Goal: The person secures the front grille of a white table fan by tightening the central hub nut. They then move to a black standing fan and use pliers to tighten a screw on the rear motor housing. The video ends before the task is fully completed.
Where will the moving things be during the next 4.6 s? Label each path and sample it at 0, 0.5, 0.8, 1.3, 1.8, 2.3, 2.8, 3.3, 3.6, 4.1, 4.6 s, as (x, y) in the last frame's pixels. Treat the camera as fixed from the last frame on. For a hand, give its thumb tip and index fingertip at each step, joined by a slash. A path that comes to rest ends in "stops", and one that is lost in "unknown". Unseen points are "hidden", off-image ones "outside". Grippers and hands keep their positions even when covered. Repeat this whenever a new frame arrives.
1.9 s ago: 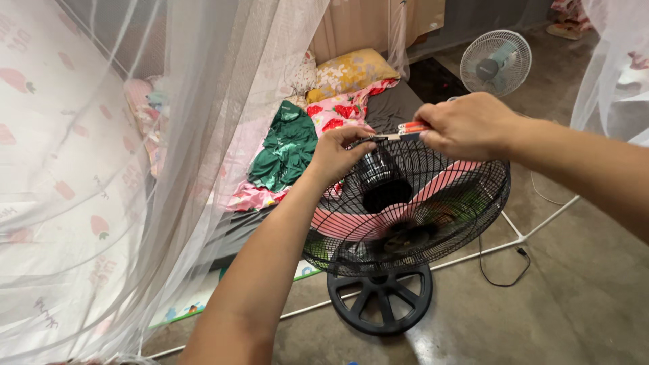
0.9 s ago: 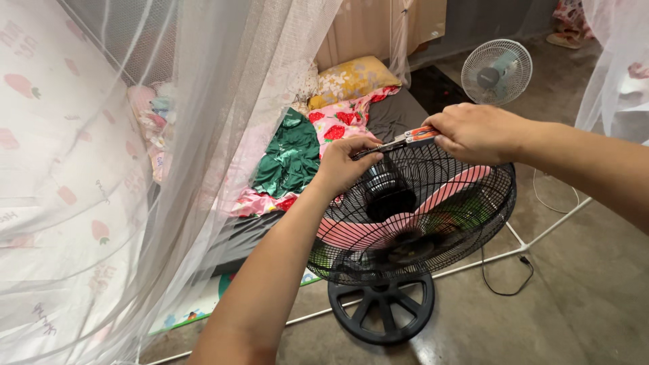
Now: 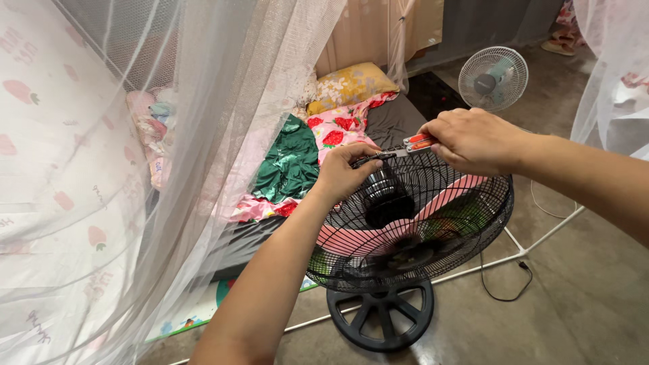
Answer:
orange and grey multi-tool: (419, 143) (418, 136) (421, 144) (423, 144) (423, 143) (425, 143) (426, 138) (430, 134) (426, 137) (435, 139) (431, 144)
right hand: (431, 153)/(424, 133) (434, 131)/(421, 126) (440, 154)/(430, 135) (440, 147)/(422, 134) (443, 149)/(420, 136) (445, 152)/(432, 131) (441, 145)/(420, 131) (441, 147)/(432, 126) (443, 137)/(431, 126) (452, 152)/(444, 134) (444, 155)/(429, 137)

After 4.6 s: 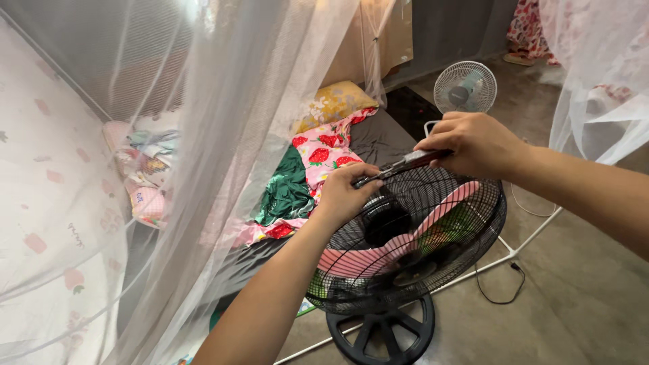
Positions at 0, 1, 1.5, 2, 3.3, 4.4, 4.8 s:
orange and grey multi-tool: (420, 158) (410, 163) (409, 163) (412, 160) (408, 164) (407, 161) (404, 155)
right hand: (433, 167)/(418, 152) (427, 164)/(403, 151) (426, 175)/(411, 157) (426, 165)/(408, 146) (426, 158)/(399, 153) (425, 164)/(398, 141) (433, 158)/(395, 137)

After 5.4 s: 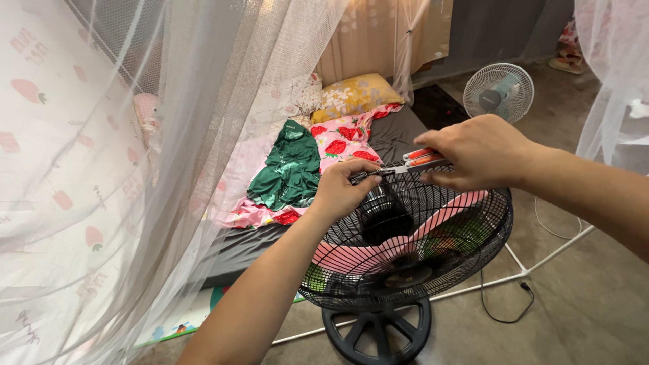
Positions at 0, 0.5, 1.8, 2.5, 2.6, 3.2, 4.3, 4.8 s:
orange and grey multi-tool: (422, 160) (413, 154) (453, 157) (423, 182) (423, 181) (420, 180) (427, 172) (430, 180)
left hand: (377, 180)/(377, 171) (376, 180)/(376, 171) (332, 208)/(326, 202) (377, 189)/(376, 175) (377, 190)/(376, 176) (374, 190)/(373, 181) (376, 193)/(374, 184) (381, 195)/(379, 185)
right hand: (434, 174)/(417, 145) (429, 150)/(422, 141) (443, 174)/(445, 161) (423, 171)/(420, 185) (419, 173)/(418, 186) (416, 171)/(419, 186) (421, 167)/(422, 175) (427, 172)/(429, 178)

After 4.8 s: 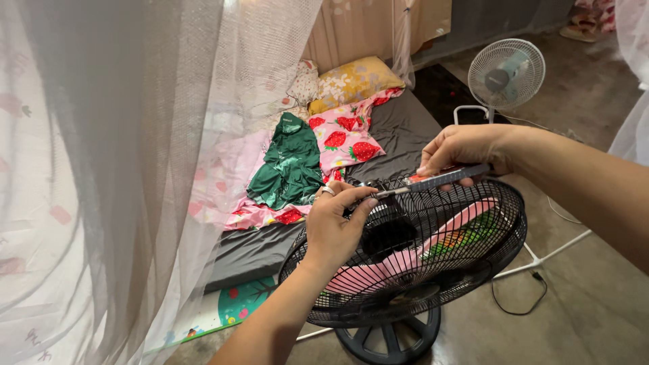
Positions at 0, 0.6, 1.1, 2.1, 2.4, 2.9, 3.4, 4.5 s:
orange and grey multi-tool: (428, 181) (424, 181) (415, 180) (420, 171) (420, 179) (423, 174) (421, 175) (447, 165)
left hand: (373, 203)/(372, 192) (369, 202)/(369, 191) (368, 187)/(370, 189) (379, 142)/(401, 173) (368, 127)/(408, 172) (354, 117)/(409, 161) (356, 155)/(367, 164) (330, 218)/(329, 211)
right hand: (424, 174)/(426, 180) (417, 175)/(421, 179) (422, 194)/(414, 175) (430, 188)/(426, 162) (431, 190)/(428, 162) (438, 182)/(429, 164) (436, 192)/(427, 162) (438, 182)/(443, 168)

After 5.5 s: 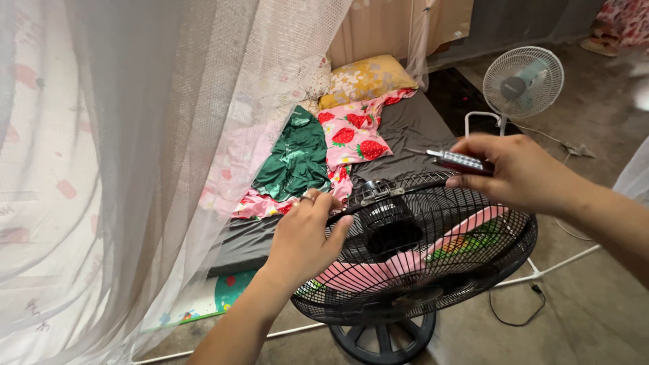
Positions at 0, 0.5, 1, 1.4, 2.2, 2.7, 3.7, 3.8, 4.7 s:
orange and grey multi-tool: (458, 161) (435, 184) (431, 186) (430, 177) (422, 177) (425, 174) (433, 181) (437, 179) (440, 177)
left hand: (348, 219)/(336, 205) (380, 197)/(378, 187) (378, 194)/(376, 185) (378, 195)/(377, 185) (386, 196)/(384, 185) (387, 197)/(384, 185) (384, 208)/(372, 183) (384, 207)/(373, 184) (373, 207)/(364, 188)
right hand: (450, 187)/(453, 171) (430, 186)/(432, 194) (425, 188)/(429, 194) (429, 193)/(433, 172) (435, 185)/(431, 167) (448, 183)/(429, 153) (451, 187)/(439, 168) (450, 184)/(438, 164) (457, 191)/(427, 158)

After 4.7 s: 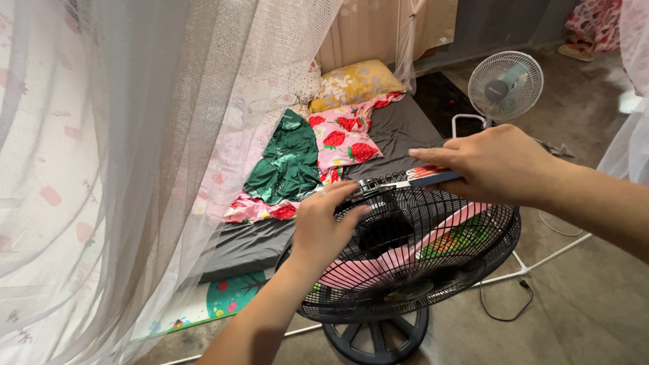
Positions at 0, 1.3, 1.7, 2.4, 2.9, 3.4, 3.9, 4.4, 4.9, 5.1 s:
right hand: (443, 190)/(414, 158) (435, 181)/(427, 180) (433, 181)/(421, 184) (429, 189)/(418, 173) (434, 185)/(429, 166) (444, 169)/(427, 144) (447, 184)/(424, 167) (442, 182)/(421, 161) (442, 179)/(418, 147) (451, 178)/(419, 159)

